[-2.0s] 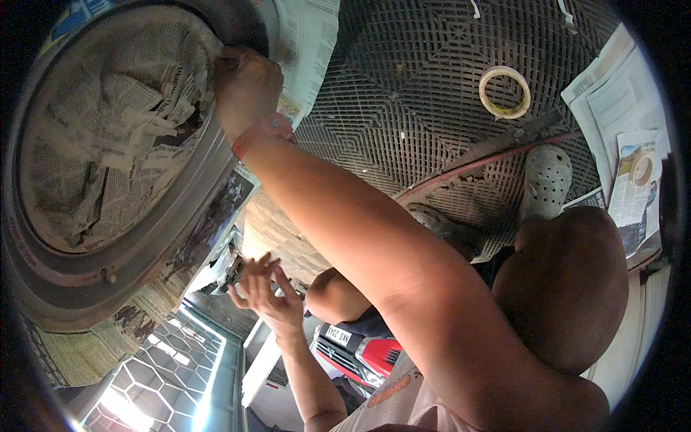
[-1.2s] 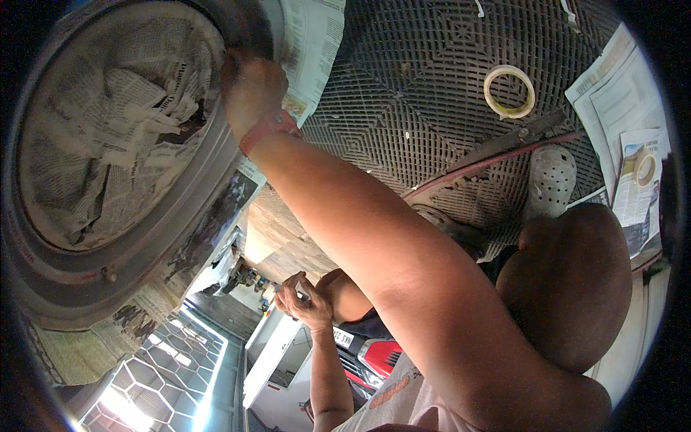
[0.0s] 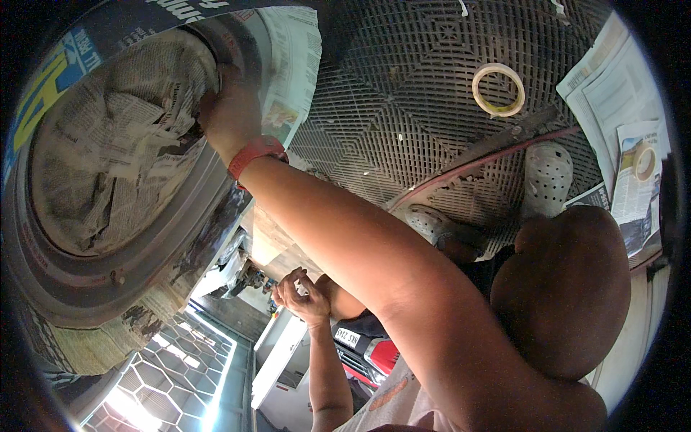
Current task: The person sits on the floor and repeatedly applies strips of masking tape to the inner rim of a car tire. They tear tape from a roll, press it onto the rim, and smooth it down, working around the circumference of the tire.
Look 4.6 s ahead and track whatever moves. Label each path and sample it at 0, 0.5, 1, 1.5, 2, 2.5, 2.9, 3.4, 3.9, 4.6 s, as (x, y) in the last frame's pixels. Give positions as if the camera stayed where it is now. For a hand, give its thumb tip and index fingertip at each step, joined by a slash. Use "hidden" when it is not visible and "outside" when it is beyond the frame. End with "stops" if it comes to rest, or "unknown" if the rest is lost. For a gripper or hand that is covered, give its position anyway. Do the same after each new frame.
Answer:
left hand: (300, 276)/(302, 275) (299, 270)/(302, 269) (300, 273)/(303, 272) (300, 271)/(303, 270) (301, 276)/(304, 274) (306, 282)/(308, 280) (309, 287)/(312, 285) stops
right hand: (210, 98)/(220, 73) (205, 92)/(221, 60) (172, 76)/(185, 41) (182, 77)/(186, 35) (150, 88)/(160, 50) (215, 76)/(213, 42) (215, 106)/(216, 74) (211, 112)/(206, 104) (207, 103)/(198, 98) (183, 95)/(181, 89)

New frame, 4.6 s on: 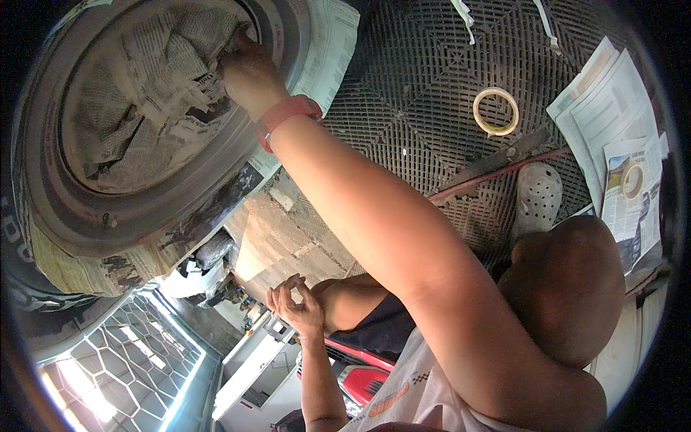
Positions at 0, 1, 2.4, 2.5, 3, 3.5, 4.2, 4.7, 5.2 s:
left hand: (297, 285)/(300, 282) (299, 283)/(299, 280) (306, 286)/(304, 280) (308, 288)/(305, 282) (324, 246)/(308, 222) (354, 249)/(338, 217) (351, 255)/(334, 221) (354, 250)/(338, 215) (352, 244)/(337, 208)
right hand: (221, 69)/(220, 64) (231, 40)/(225, 33) (119, 86)/(95, 30) (107, 102)/(82, 51) (109, 109)/(79, 74) (99, 94)/(65, 69) (112, 75)/(67, 67) (120, 66)/(87, 37) (140, 74)/(109, 52)

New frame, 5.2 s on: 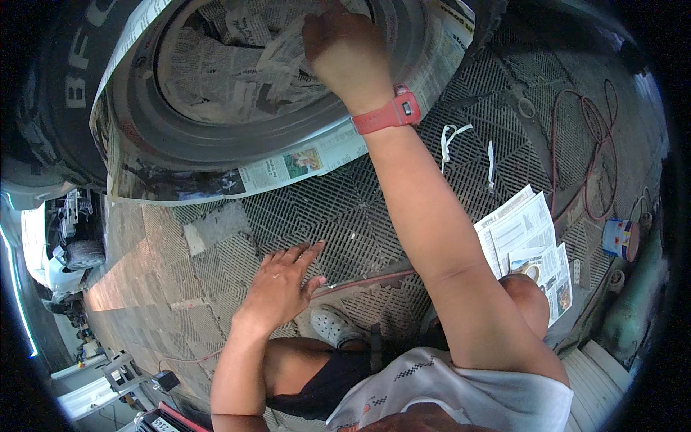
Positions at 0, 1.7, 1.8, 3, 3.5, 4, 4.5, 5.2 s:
masking tape roll: hidden (433, 224) (431, 223) (390, 194) (397, 208) (413, 221) (420, 218) (442, 223)
strip of masking tape: hidden hidden hidden hidden (376, 195) (365, 200) (302, 211) (342, 156)
left hand: (322, 279)/(319, 242) (247, 412)/(226, 405) (249, 413)/(228, 405) (378, 186)/(369, 176) (362, 183)/(358, 185) (332, 188)/(330, 192) (300, 208)/(293, 209) (325, 146)/(318, 135)
right hand: (313, 28)/outside (446, 233)/(439, 230) (446, 234)/(438, 231) (397, 207)/(396, 190) (393, 209)/(387, 194) (397, 209)/(401, 210) (421, 241)/(402, 224) (332, 152)/(335, 142)

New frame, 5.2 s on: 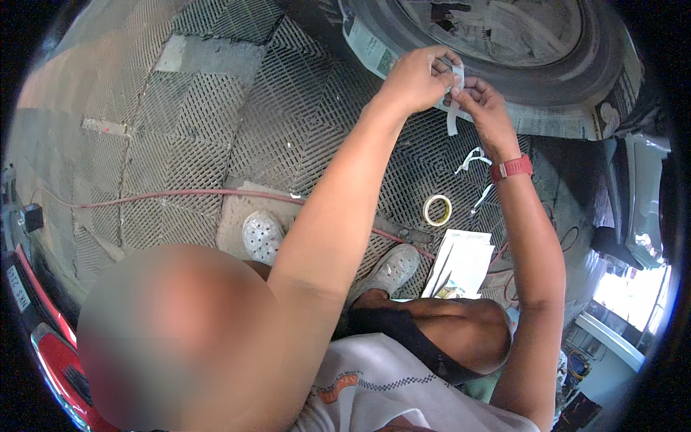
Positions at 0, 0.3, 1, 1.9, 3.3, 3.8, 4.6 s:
strip of masking tape: (455, 99) (440, 80) (449, 36) hidden hidden hidden hidden
left hand: (459, 83)/(455, 70) (432, 52)/(424, 30) (424, 26)/(410, 15) (415, 22)/(412, 23) (421, 23)/(414, 17) (418, 24)/(419, 23) (404, 27)/(407, 12)
right hand: (452, 90)/(451, 86) (436, 72)/(439, 76) (450, 45)/(454, 41) (424, 33)/(423, 28) (417, 29)/(418, 23) (422, 34)/(426, 28) (418, 35)/(412, 40)

